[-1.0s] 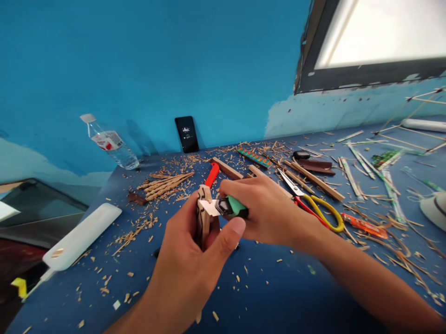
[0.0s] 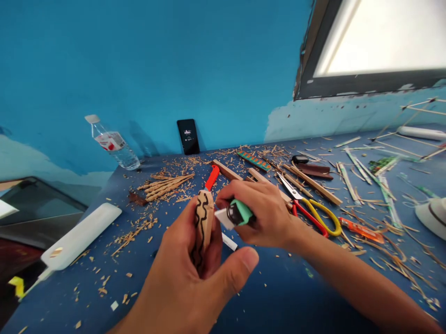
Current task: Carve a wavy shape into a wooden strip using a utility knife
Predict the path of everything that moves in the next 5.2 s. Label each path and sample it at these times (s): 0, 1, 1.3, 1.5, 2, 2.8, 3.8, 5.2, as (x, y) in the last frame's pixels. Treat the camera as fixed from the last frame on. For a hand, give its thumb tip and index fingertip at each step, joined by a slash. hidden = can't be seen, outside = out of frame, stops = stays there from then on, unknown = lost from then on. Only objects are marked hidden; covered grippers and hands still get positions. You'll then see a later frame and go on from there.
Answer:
wooden strip with black wavy lines: (202, 234) (202, 201) (234, 167) (238, 162) (232, 122) (203, 141) (201, 175) (208, 230)
green and black utility knife: (238, 213) (252, 203) (275, 175) (278, 183) (248, 219) (237, 211) (255, 192) (238, 221)
left hand: (263, 252)/(232, 230) (214, 207)/(218, 206) (212, 203)/(231, 217) (228, 212)/(235, 246) (216, 212)/(229, 240) (219, 207)/(233, 226) (175, 187)/(180, 216) (253, 242)/(231, 239)
right hand: (232, 213)/(222, 210) (219, 224)/(203, 209) (233, 184)/(230, 173) (238, 184)/(233, 166) (239, 223)/(236, 221) (234, 213)/(234, 211) (230, 198)/(228, 193) (236, 225)/(237, 223)

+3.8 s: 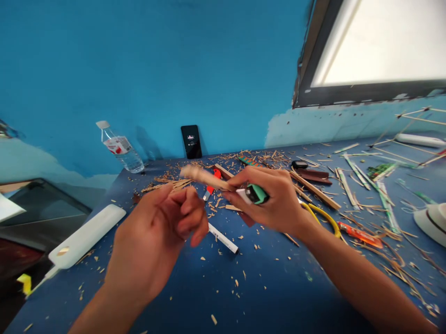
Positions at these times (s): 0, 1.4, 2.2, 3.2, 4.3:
wooden strip with black wavy lines: (206, 177) (212, 228) (214, 214) (196, 216) (213, 282)
green and black utility knife: (255, 194) (239, 221) (231, 205) (246, 214) (243, 259)
left hand: (183, 187)/(187, 214) (252, 238)/(232, 236) (231, 208)/(218, 230) (223, 208)/(207, 219) (211, 291)/(207, 261)
right hand: (232, 199)/(230, 194) (237, 225)/(238, 222) (233, 204)/(232, 203) (231, 227)/(239, 218) (246, 265)/(246, 261)

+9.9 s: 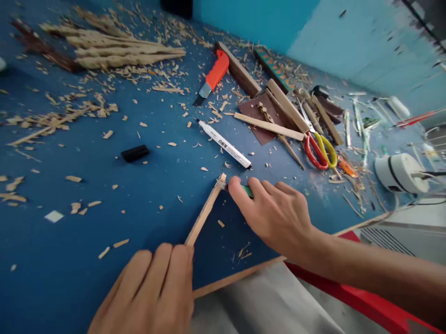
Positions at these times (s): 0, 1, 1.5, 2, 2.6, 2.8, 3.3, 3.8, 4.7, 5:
green and black utility knife: (245, 191) (432, 114) hidden hidden hidden hidden (308, 26) (316, 3) hidden hidden
right hand: (253, 191)/(237, 183) (409, 112)/(373, 117) unknown

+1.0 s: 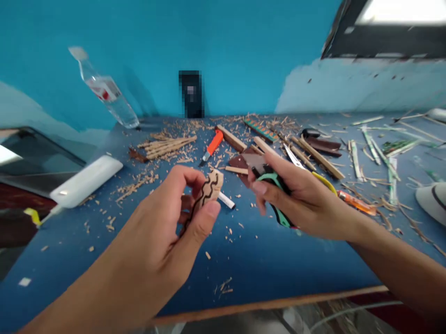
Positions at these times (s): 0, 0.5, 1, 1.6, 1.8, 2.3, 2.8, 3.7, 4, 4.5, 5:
wooden strip with black wavy lines: (206, 198) (196, 127) (208, 147) (208, 143) (211, 143) (209, 137) (211, 142) (205, 134) (189, 144) (208, 132) (205, 137)
green and black utility knife: (272, 188) (261, 134) (244, 146) (238, 155) (236, 155) (226, 147) (225, 141) (268, 115) (253, 116) (244, 138) (232, 140)
left hand: (215, 202)/(209, 195) (254, 148)/(223, 137) (252, 162)/(224, 167) (250, 152)/(218, 169) (245, 153)/(217, 164) (231, 138)/(213, 160) (236, 137)/(216, 156) (203, 93)/(205, 87) (204, 111)/(210, 137) (207, 129)/(212, 154) (234, 149)/(211, 162)
right hand: (252, 191)/(251, 189) (249, 146)/(239, 137) (246, 148)/(234, 148) (237, 160)/(232, 157) (235, 149)/(233, 157) (234, 148)/(229, 149) (233, 139)/(229, 142) (242, 128)/(243, 121) (237, 132)/(235, 119) (231, 142)/(231, 144) (232, 143)/(228, 137)

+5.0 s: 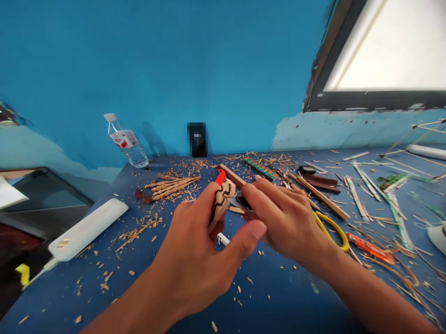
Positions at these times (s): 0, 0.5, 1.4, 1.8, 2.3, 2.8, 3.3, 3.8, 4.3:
green and black utility knife: (243, 202) (238, 206) (246, 218) (245, 217) (245, 219) (246, 221) (244, 221) (236, 200) (249, 211)
left hand: (247, 217)/(226, 229) (245, 205)/(214, 228) (261, 229)/(228, 232) (256, 225)/(227, 229) (255, 223)/(227, 233) (254, 225)/(227, 231) (249, 223)/(234, 226) (239, 201)/(229, 222) (256, 214)/(224, 234)
right hand: (243, 205)/(239, 200) (237, 217)/(243, 223) (244, 217)/(234, 211) (241, 222)/(233, 215) (240, 222)/(232, 216) (240, 222)/(233, 217) (242, 212)/(240, 219) (239, 198)/(236, 200) (244, 208)/(240, 209)

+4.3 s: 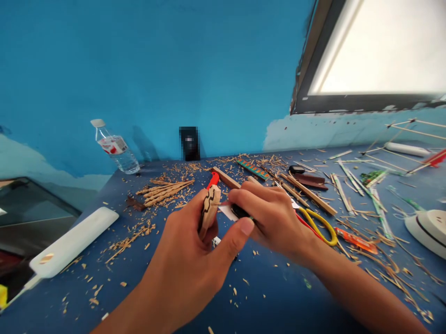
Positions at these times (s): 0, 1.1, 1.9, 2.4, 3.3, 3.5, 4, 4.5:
wooden strip with black wavy lines: (209, 211) (215, 209) (214, 201) (216, 204) (220, 207) (217, 202) (216, 212) (212, 186)
green and black utility knife: (239, 212) (239, 214) (241, 213) (244, 216) (236, 217) (231, 207) (234, 201) (248, 208)
left hand: (245, 215)/(215, 236) (246, 220)/(217, 225) (233, 207)/(214, 219) (237, 209)/(214, 220) (243, 218)/(226, 230) (234, 207)/(223, 221) (237, 202)/(228, 218) (216, 195)/(212, 192)
right hand: (234, 210)/(231, 211) (232, 211)/(235, 213) (227, 217)/(236, 219) (226, 223)/(229, 227) (231, 215)/(239, 219) (232, 205)/(234, 206) (231, 195)/(229, 198) (216, 226)/(215, 206)

